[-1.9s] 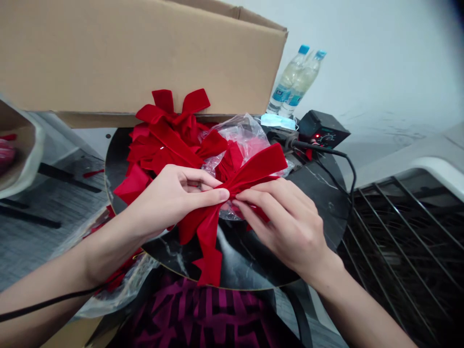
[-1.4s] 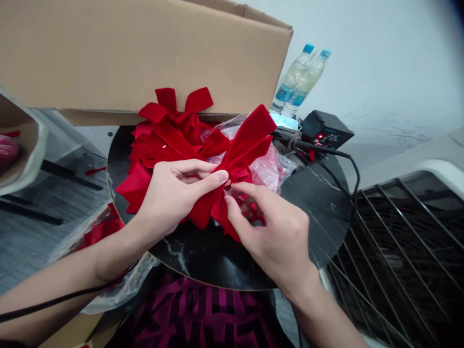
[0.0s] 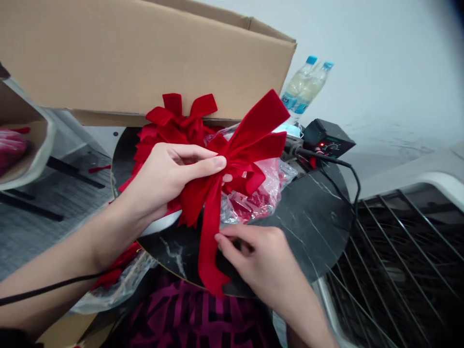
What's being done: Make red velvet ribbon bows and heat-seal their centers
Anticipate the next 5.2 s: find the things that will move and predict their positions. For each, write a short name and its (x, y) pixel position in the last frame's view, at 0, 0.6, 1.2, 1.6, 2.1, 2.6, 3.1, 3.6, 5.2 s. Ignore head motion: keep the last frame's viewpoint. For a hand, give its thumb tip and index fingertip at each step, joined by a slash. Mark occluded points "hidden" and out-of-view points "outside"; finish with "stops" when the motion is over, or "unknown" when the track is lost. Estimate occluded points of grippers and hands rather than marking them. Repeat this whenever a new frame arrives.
red velvet bow: (223, 163) (212, 175) (260, 195) (274, 197) (272, 189) (259, 178) (264, 189) (265, 179) (246, 186)
black soldering iron: (306, 153) (306, 153) (306, 153) (306, 153) (306, 153) (306, 153) (306, 153) (306, 153) (308, 205)
left hand: (236, 162)/(229, 161) (216, 178)/(214, 177) (269, 198)/(261, 176) (282, 199)/(273, 180) (279, 185)/(266, 173) (261, 181)/(254, 169) (265, 189)/(269, 188) (268, 180)/(267, 177) (247, 189)/(252, 182)
right hand: (232, 225)/(226, 228) (267, 209)/(271, 197) (328, 212)/(330, 208) (291, 213)/(295, 208) (288, 203)/(286, 198) (281, 197)/(283, 194) (266, 197)/(261, 201) (316, 178)/(304, 196) (296, 213)/(304, 207)

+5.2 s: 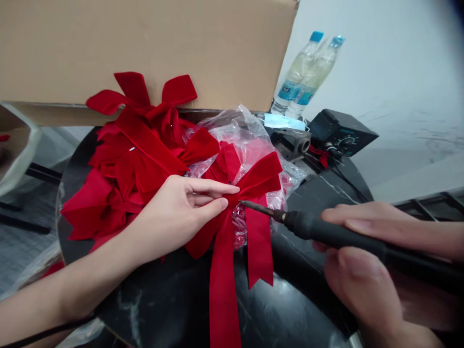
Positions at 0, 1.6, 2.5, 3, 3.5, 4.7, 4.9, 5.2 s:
red velvet bow: (233, 196) (231, 194) (232, 194) (233, 193) (234, 192) (243, 210) (243, 216) (244, 214)
black soldering iron: (337, 235) hidden hidden hidden outside (320, 146) stops
left hand: (234, 200)/(242, 190) (232, 198)/(239, 188) (232, 199)/(240, 186) (233, 197)/(240, 188) (240, 191)/(232, 180) (244, 208)/(240, 186) (246, 215)/(245, 193) (248, 214)/(247, 193)

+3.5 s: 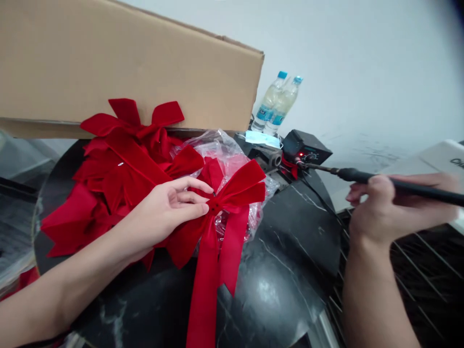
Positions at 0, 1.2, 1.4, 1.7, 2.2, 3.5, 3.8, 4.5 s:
red velvet bow: (215, 204) (220, 219) (220, 223) (221, 222) (226, 225) (231, 232) (227, 213) (168, 252)
black soldering iron: (373, 180) (288, 162) (289, 161) (290, 163) (285, 163) stops
left hand: (219, 203)/(214, 194) (221, 217)/(218, 199) (222, 222)/(222, 205) (224, 222)/(224, 205) (230, 225)/(225, 206) (217, 225)/(224, 216) (215, 232)/(212, 226) unknown
right hand: (370, 175)/(394, 183) (284, 166)/(286, 160) (281, 164)/(285, 158) (281, 166)/(285, 164) (300, 232)/(287, 213) (246, 226)/(234, 224) (242, 221)/(236, 209) (168, 305)/(196, 252)

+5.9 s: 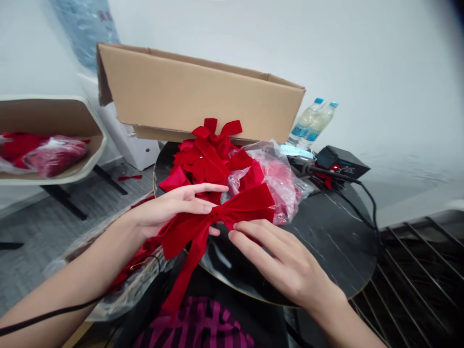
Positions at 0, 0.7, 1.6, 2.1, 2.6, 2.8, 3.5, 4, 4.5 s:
red velvet bow: (216, 213) (171, 194) (158, 191) hidden hidden hidden hidden hidden hidden
red velvet bow: (215, 139) (215, 139) (215, 139) (215, 139) (215, 139) (215, 139) (221, 127) (210, 61) (195, 65)
red velvet bow: hidden hidden hidden hidden hidden hidden (219, 153) (219, 153) (235, 172)
left hand: (214, 208)/(229, 188) (166, 188)/(182, 173) (151, 187)/(162, 177) unknown
right hand: (250, 248)/(233, 239) (232, 254)/(226, 250) (245, 234)/(248, 233) unknown

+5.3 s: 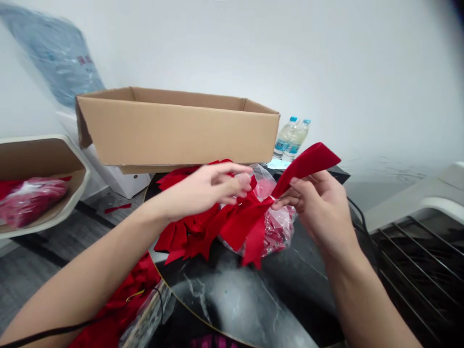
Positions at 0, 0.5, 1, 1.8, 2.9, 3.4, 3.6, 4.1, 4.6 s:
red velvet bow: (271, 199) (239, 203) (239, 203) (236, 204) (237, 176) (220, 193) (209, 193) (237, 248) (237, 248)
short red velvet strip: hidden hidden hidden hidden hidden hidden hidden (247, 201) (251, 192)
left hand: (247, 184)/(252, 173) (102, 248)/(95, 264) (60, 238)/(73, 250) (216, 213)/(224, 201) (198, 188)/(194, 174) (220, 190)/(231, 190) (208, 184)/(223, 194) (248, 213)/(246, 213) (251, 197)/(248, 188)
right hand: (286, 176)/(287, 174) (262, 201)/(261, 194) (247, 228)/(253, 219) (248, 204)/(245, 201) (250, 176)/(247, 176) (234, 233)/(231, 220) (258, 201)/(256, 202) (251, 207)/(245, 202) (264, 193)/(254, 189)

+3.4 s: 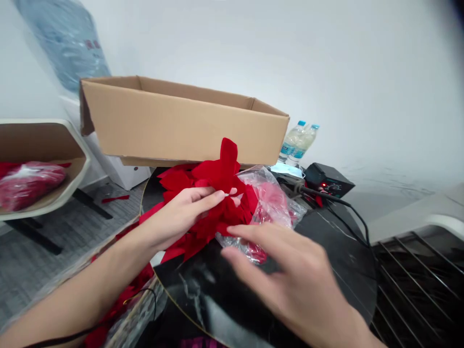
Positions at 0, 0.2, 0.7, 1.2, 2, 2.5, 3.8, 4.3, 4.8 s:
red velvet bow: (225, 193) (213, 193) (237, 252) (237, 252) (237, 252) (237, 252) (237, 252) (237, 252) (256, 241)
short red velvet strip: hidden hidden (250, 203) (256, 195) (265, 199) (265, 198) (272, 210) (269, 214) (318, 264)
left hand: (226, 191)/(237, 192) (214, 184)/(230, 196) (251, 217)/(249, 216) (255, 200)/(252, 191) (258, 194)/(260, 193) (258, 197)/(263, 194) (264, 213)/(270, 205) (264, 212)/(268, 202) unknown
right hand: (239, 239)/(236, 224) (264, 206)/(261, 206) (253, 210)/(247, 205) (269, 197)/(258, 192) (273, 206)/(268, 200) (278, 202)/(274, 198) (272, 215)/(267, 208) (272, 214)/(266, 216) (322, 269)/(318, 266)

